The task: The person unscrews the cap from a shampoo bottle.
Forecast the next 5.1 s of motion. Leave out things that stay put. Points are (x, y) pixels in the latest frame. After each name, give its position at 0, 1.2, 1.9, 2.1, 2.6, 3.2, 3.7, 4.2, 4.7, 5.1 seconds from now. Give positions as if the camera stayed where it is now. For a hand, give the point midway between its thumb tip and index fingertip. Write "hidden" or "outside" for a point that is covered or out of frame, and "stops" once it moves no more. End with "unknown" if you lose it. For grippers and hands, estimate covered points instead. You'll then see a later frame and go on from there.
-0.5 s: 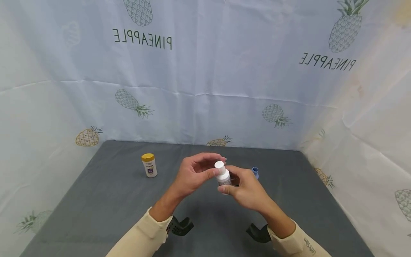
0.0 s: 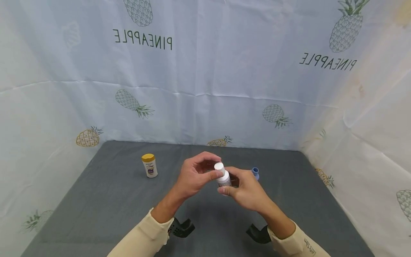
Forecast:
small white plastic bottle: (224, 180) (223, 178) (224, 178) (224, 178) (225, 177) (226, 176) (226, 175) (225, 174) (226, 171) (226, 168)
right hand: (216, 183) (215, 180) (215, 182) (216, 181) (217, 180) (220, 179) (220, 177) (219, 176) (220, 174) (220, 172)

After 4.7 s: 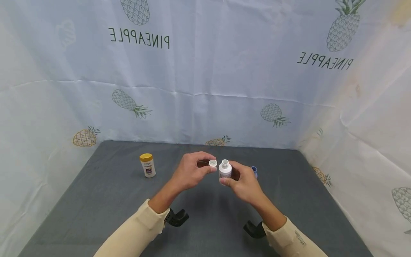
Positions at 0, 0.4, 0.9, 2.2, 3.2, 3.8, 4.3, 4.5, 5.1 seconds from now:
small white screw cap: (213, 163) (213, 162) (212, 162) (211, 165) (212, 174) stops
left hand: (216, 167) (215, 165) (214, 164) (213, 167) (213, 177) (214, 179) (213, 176) (213, 171) (213, 167)

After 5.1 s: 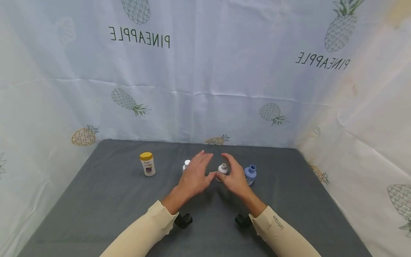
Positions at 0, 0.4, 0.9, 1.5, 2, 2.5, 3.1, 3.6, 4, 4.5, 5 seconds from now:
small white bottle with dark label: (184, 168) (184, 168) (184, 168) (184, 168) (188, 172) (189, 172) (191, 168) (194, 165) (198, 166) (200, 168) (202, 168)
small white screw cap: (187, 163) (187, 163) (187, 163) (187, 163) (188, 164) (188, 164) (189, 159) (191, 156) (193, 155) (193, 159) (195, 159)
left hand: (213, 165) (202, 163) (192, 162) (187, 163) (188, 164) (189, 164) (191, 160) (194, 156) (196, 157) stops
right hand: (218, 165) (210, 162) (197, 165) (189, 170) (185, 172) (184, 173) (185, 169) (187, 166) (190, 166) (193, 170) (195, 166)

